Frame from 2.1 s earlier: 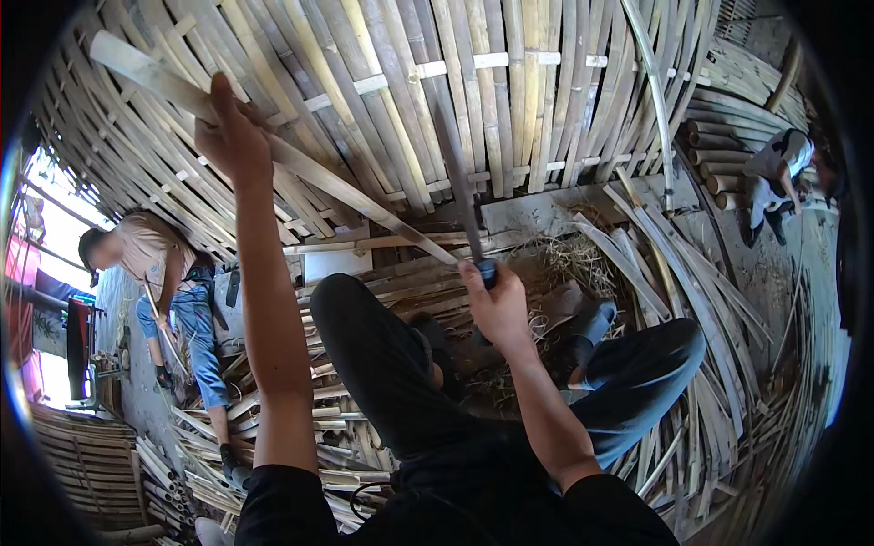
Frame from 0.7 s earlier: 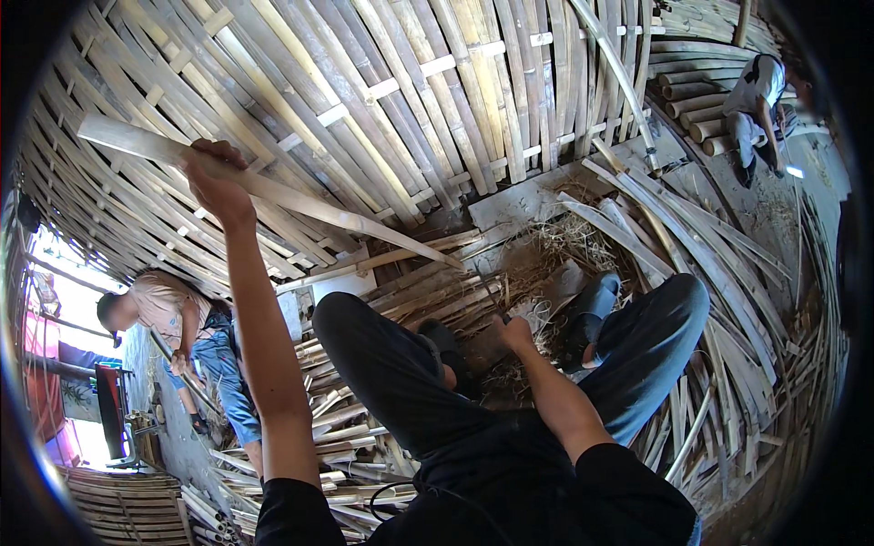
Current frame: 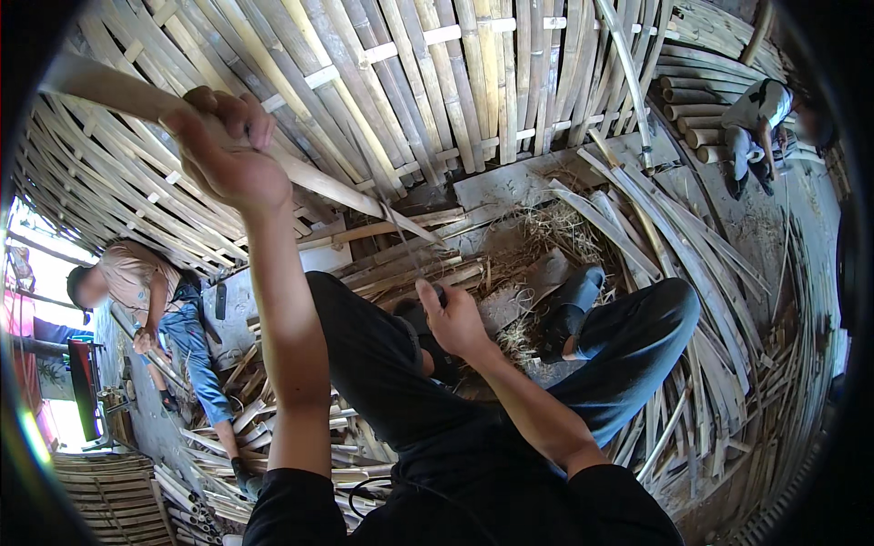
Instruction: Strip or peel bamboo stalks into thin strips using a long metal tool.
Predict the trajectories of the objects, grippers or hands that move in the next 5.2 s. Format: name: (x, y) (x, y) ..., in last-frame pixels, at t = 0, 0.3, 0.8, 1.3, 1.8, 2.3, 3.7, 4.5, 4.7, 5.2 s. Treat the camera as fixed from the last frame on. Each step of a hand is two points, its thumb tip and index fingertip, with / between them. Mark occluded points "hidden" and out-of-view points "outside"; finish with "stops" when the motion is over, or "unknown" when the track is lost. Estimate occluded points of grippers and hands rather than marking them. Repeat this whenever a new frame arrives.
machete with dark handle: (410, 248) (403, 246) (393, 252) (390, 248) (378, 237) (383, 248) (407, 244) (455, 266) (456, 265) (473, 283)
long pale bamboo strip: (294, 169) (286, 178) (267, 195) (266, 189) (255, 186) (253, 192) (264, 195) (264, 224) (246, 229) (312, 151)
left hand: (170, 123)/(222, 99) (156, 144)/(212, 112) (138, 171)/(191, 136) (142, 165)/(194, 132) (138, 186)/(194, 145) (134, 198)/(190, 157) (139, 197)/(192, 163) (120, 242)/(151, 221) (118, 254)/(148, 224) (329, 150)/(337, 144)
right hand: (422, 285)/(432, 305) (412, 277)/(423, 303) (409, 297)/(419, 318) (401, 295)/(412, 321) (399, 289)/(412, 315) (390, 284)/(407, 306) (413, 286)/(421, 309) (454, 287)/(468, 296) (461, 287)/(476, 296) (480, 311)/(498, 321)

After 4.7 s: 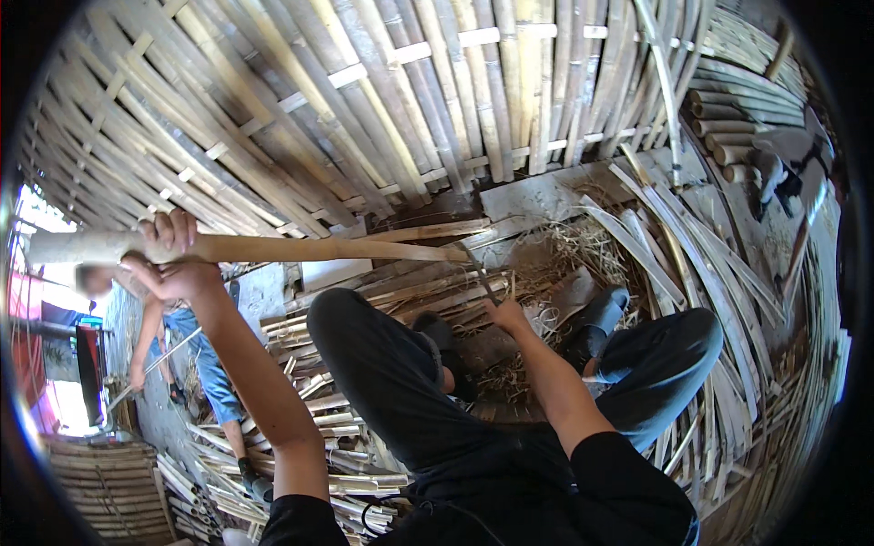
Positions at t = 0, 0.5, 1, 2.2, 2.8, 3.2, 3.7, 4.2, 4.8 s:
machete with dark handle: (482, 277) (498, 298) hidden (508, 294) (506, 336) (498, 308) (492, 292) (555, 169) (505, 238)
long pale bamboo strip: (266, 248) (339, 156) (635, 65) (620, 217) stops
curved bamboo strip with dark speckles: (396, 235) (396, 235) (396, 235) (396, 235) (396, 235) (401, 235) (363, 93) (264, 157) (339, 228)
left hand: (122, 266)/(154, 234) (361, 157)/(369, 150) (710, 114)/(716, 104) (541, 203)/(527, 180) (530, 218)/(511, 199) (461, 239)/(460, 223) (383, 98)/(363, 82) (65, 132)/(91, 120) (188, 189)/(194, 192)
right hand: (485, 301)/(500, 311) (504, 328)/(521, 338) (552, 326)/(548, 317) (505, 355)/(515, 358) (503, 359)/(505, 373) (500, 347)/(501, 362) (498, 324)/(512, 340) (544, 226)/(544, 235) (532, 288)/(547, 282)

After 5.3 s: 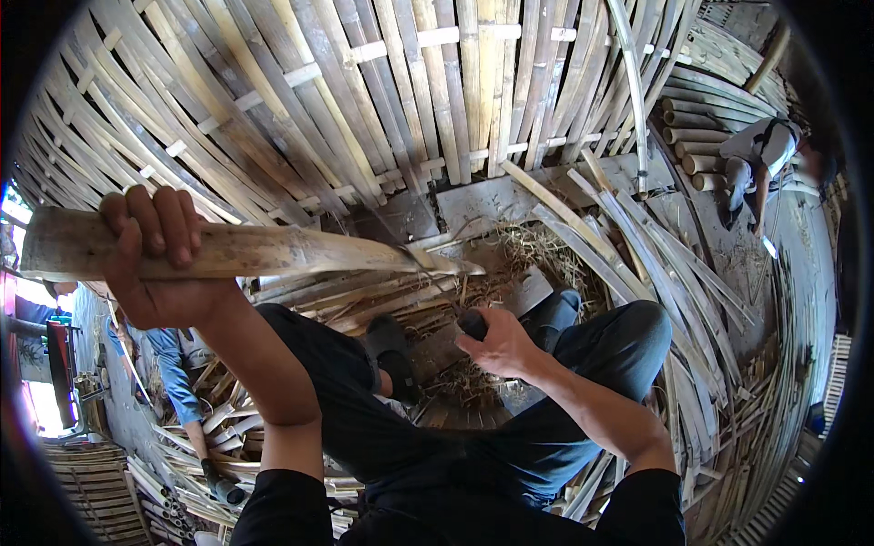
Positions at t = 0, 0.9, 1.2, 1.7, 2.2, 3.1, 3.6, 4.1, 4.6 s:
machete with dark handle: (432, 280) (446, 286) (457, 269) (441, 274) (432, 269) (427, 272) (428, 272) (436, 278) (477, 283)
curved bamboo strip with dark speckles: (280, 251) (283, 256) (290, 245) (286, 246) (286, 250) (288, 255) (284, 252) (286, 246) (283, 232)
left hand: (123, 234)/(128, 228) (109, 252)/(116, 236) (109, 238)/(118, 234) (106, 210)/(119, 238) (114, 260)/(107, 236) (111, 277)/(102, 251) (105, 271)/(103, 246) (120, 257)/(109, 236) (130, 223)/(120, 206)
right hand: (464, 333)/(473, 331) (458, 337)/(470, 343) (462, 323)/(470, 334) (447, 326)/(459, 335) (449, 330)/(459, 329) (458, 335)/(468, 340) (458, 338)/(467, 341) (458, 330)/(467, 331) (491, 335)/(498, 331)

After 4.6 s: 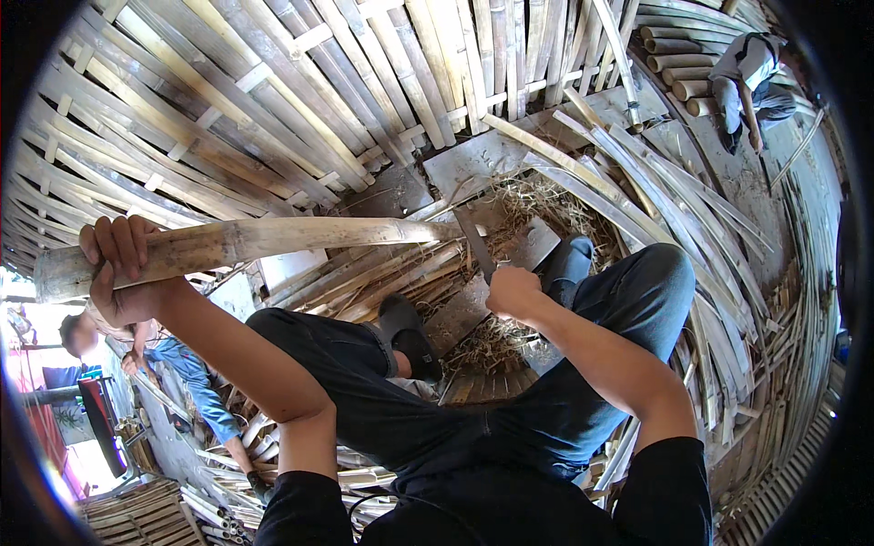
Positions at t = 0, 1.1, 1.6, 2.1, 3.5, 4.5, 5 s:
machete with dark handle: (477, 248) (496, 253) (497, 254) (498, 257) (486, 247) (489, 250) (513, 254)
curved bamboo strip with dark speckles: (266, 238) (275, 241) (241, 185) (304, 183) (269, 145) (222, 199) (311, 148)
left hand: (107, 272)/(96, 259) (106, 288)/(97, 269) (178, 159)/(180, 126) (342, 180)/(330, 184) (343, 163)/(367, 156) (262, 170)/(267, 169) (358, 154)/(350, 160)
right hand: (500, 300)/(507, 294) (522, 297)/(524, 292) (525, 298)/(528, 289) (520, 297)/(523, 288) (518, 293)/(521, 286) (517, 293)/(521, 285) (526, 282)/(534, 275)

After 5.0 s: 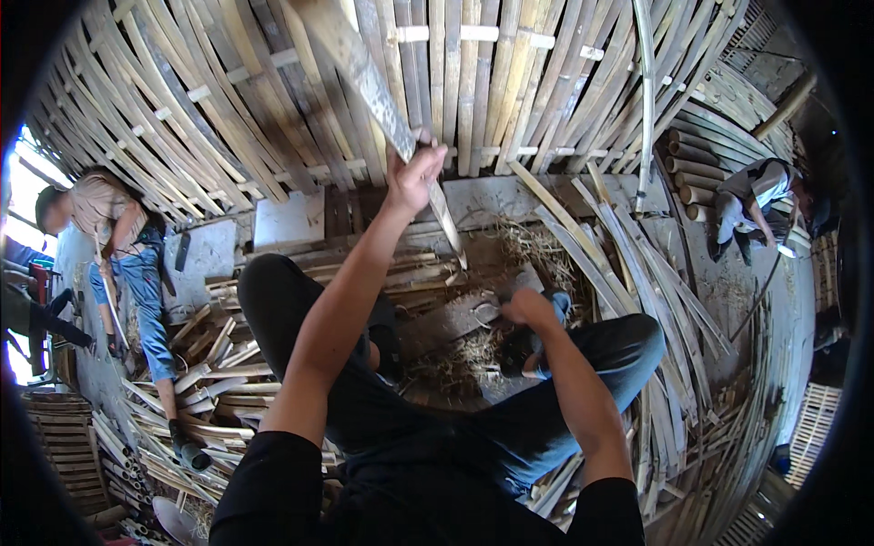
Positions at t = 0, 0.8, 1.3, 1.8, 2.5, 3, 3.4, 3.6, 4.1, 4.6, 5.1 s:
machete with dark handle: (503, 284) (493, 261) (524, 173) (499, 193) (497, 204) (493, 222) (486, 253) (487, 222) (486, 230) (468, 270) (471, 255)
curved bamboo strip with dark speckles: (393, 126) (406, 117) (361, 129) (335, 149) stops
left hand: (431, 147)/(421, 150) (437, 123)/(432, 124) (385, 123)/(383, 128) (350, 134)/(342, 145) (346, 131)/(341, 140) (350, 131)/(343, 137) (352, 133)/(346, 138) (351, 131)/(346, 136) (345, 132)/(338, 139) stops
right hand: (508, 312)/(515, 309) (471, 290)/(481, 294) (488, 261)/(489, 260) (462, 276)/(464, 282) (454, 278)/(458, 282) (456, 281)/(456, 290) (455, 300)/(455, 307) (452, 287)/(451, 292) (451, 293)/(446, 296) (447, 305)/(448, 307) (449, 302)/(452, 307)

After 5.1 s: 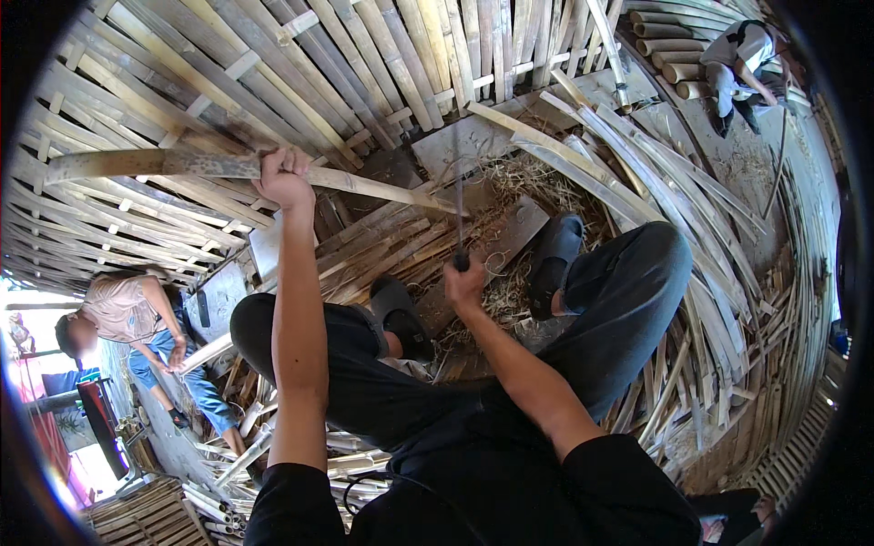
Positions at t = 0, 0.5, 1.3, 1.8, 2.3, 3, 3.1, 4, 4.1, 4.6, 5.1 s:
machete with dark handle: (459, 212) (471, 205) (501, 209) (485, 220) (489, 246) hidden hidden (489, 254) (486, 256) hidden hidden
curved bamboo strip with dark speckles: (266, 168) (279, 150) (278, 159) (277, 162) (286, 162) (472, 80) (632, 145) (585, 175) stops
narrow split bamboo strip: hidden hidden hidden hidden hidden hidden hidden (328, 287) (328, 287) (348, 291) (267, 241)
left hand: (275, 151)/(272, 160) (314, 147)/(308, 150) (309, 155)/(305, 158) (302, 159)/(298, 164) (302, 153)/(297, 156) (473, 66)/(495, 77) (624, 194)/(604, 174) (334, 189)/(340, 188) (347, 237)/(341, 236) (369, 294)/(362, 286) (292, 244)/(283, 245)
right hand: (452, 267)/(457, 271) (462, 254)/(467, 262) (476, 258)/(477, 267) (465, 267)/(467, 274) (476, 279)/(477, 287) (451, 282)/(459, 286) (466, 274)/(462, 273) (479, 288)/(490, 296) (467, 292)/(479, 299) (475, 299)/(491, 306) (473, 301)/(488, 305)

